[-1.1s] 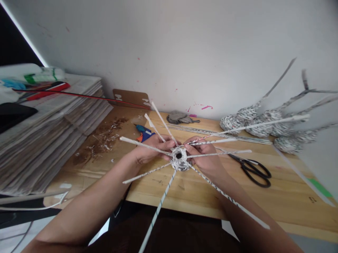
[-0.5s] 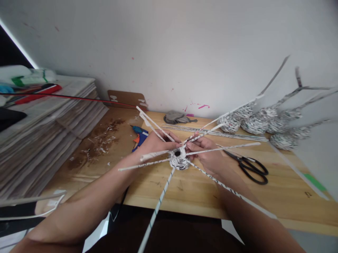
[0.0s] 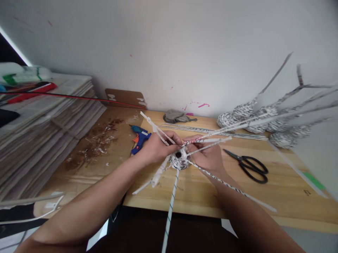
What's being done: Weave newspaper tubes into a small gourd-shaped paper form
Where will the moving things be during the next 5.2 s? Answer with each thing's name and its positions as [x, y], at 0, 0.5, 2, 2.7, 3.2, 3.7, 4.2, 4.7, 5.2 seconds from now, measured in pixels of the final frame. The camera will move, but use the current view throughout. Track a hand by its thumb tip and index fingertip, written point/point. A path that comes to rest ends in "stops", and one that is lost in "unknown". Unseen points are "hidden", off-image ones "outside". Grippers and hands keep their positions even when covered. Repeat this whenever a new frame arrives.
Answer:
left hand: [182, 148]/[181, 147] [185, 148]/[187, 150] [184, 151]/[180, 142] [184, 144]/[181, 145] [180, 141]/[175, 143] [178, 140]/[174, 143] [179, 137]/[178, 136] [181, 139]/[176, 140] [182, 144]/[175, 139]
right hand: [186, 144]/[183, 143] [184, 142]/[187, 140] [184, 144]/[184, 137] [185, 143]/[181, 137] [190, 139]/[187, 132] [180, 143]/[180, 145] [184, 139]/[183, 143] [183, 139]/[183, 144] [182, 141]/[181, 145]

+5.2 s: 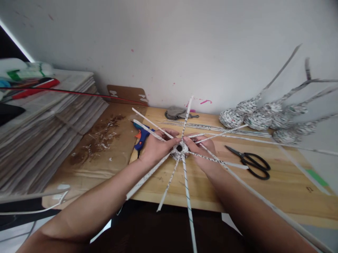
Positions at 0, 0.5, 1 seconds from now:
left hand: [183, 139]/[177, 135] [179, 149]/[182, 129] [185, 140]/[181, 138]

